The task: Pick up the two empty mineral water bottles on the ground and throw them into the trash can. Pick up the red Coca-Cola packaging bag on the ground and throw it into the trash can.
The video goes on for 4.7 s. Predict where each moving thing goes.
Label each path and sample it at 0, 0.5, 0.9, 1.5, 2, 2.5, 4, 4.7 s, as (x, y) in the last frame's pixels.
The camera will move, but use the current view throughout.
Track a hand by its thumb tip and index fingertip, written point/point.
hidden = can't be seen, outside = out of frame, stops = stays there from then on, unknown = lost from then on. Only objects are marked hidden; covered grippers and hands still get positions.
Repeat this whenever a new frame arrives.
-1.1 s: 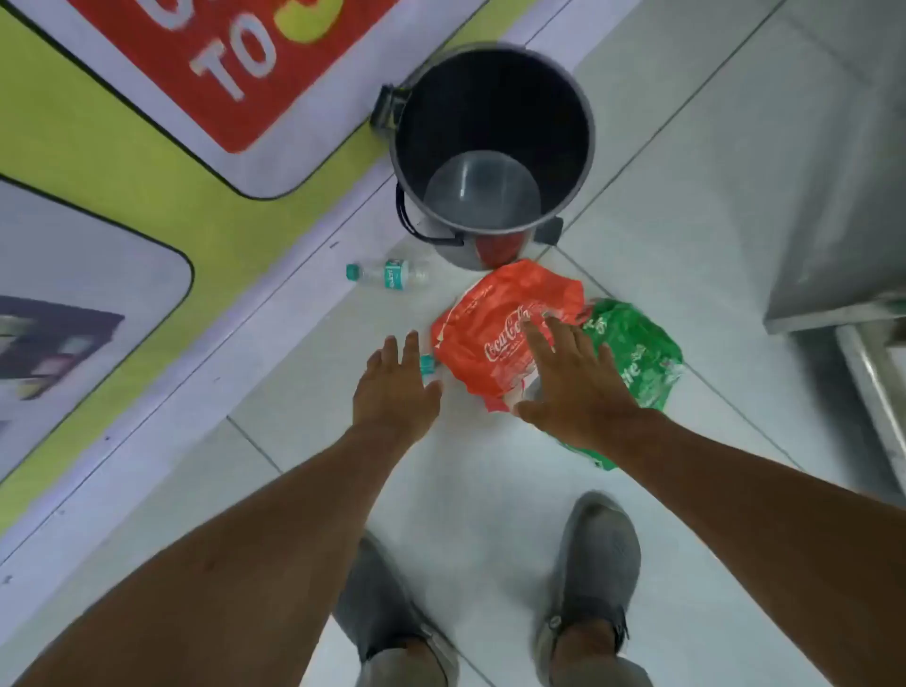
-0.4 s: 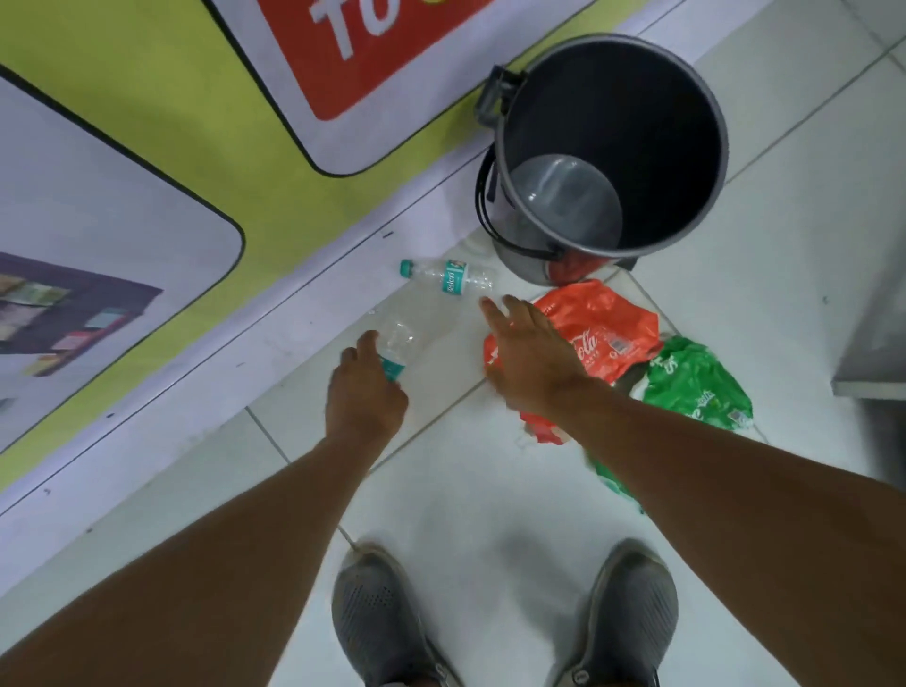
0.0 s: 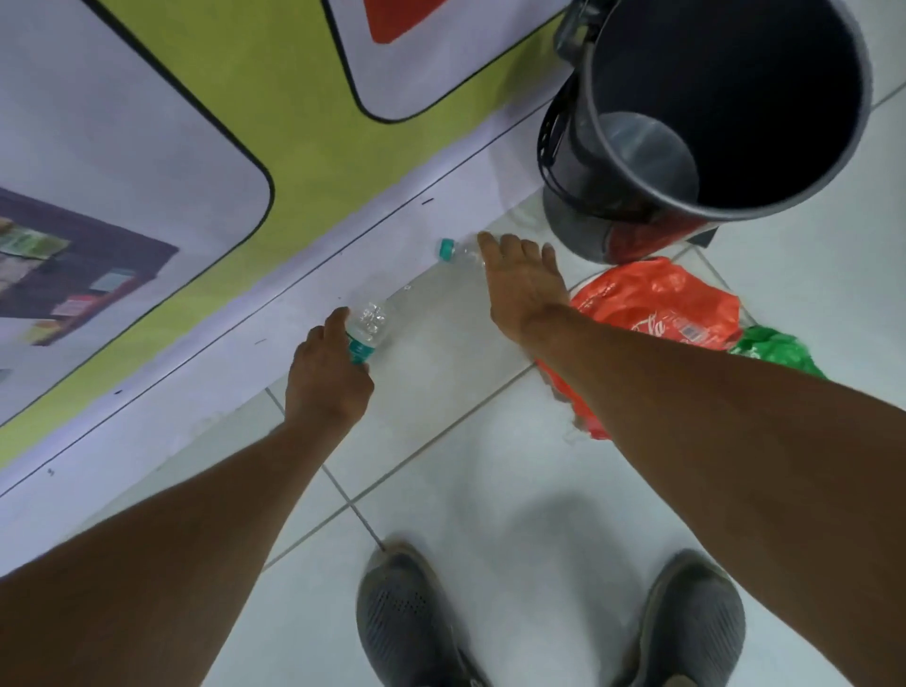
clear water bottle with teal label: (478, 256) (519, 272) (684, 176) (694, 155) (694, 155) (694, 155) hidden hidden
clear water bottle with teal label: (360, 341) (395, 318) (527, 177) (677, 121) (689, 155) (689, 155) hidden hidden
red Coca-Cola packaging bag: (641, 326) (641, 326) (641, 326) (641, 326) (641, 326) (641, 326) (736, 103) (610, 141)
left hand: (358, 368)/(342, 313) (402, 355)/(374, 282) (533, 226)/(507, 128) (670, 161)/(684, 39) (778, 163)/(815, 71) (662, 401)/(626, 305) (728, 161)/(705, 76) (681, 404)/(682, 344)
right hand: (509, 298)/(491, 237) (573, 308)/(543, 228) (799, 192)/(781, 74) (838, 270)/(851, 180) (843, 378)/(833, 291) (697, 373)/(657, 295) outside (894, 446)/(831, 360)

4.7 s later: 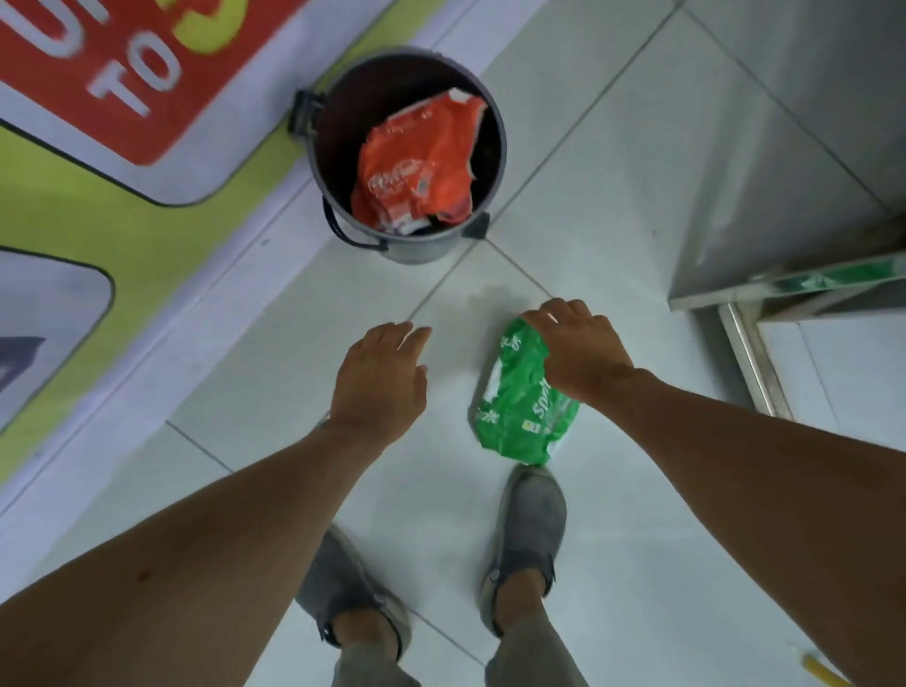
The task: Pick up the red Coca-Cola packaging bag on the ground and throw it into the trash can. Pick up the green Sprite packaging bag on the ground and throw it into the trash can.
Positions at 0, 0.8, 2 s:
green Sprite packaging bag: (527, 392) (463, 412) (458, 154)
left hand: (420, 366)/(421, 325) (463, 432)/(463, 382) (395, 166)/(379, 116)
right hand: (563, 361)/(530, 312) (491, 432)/(500, 397) (515, 107)/(501, 81)

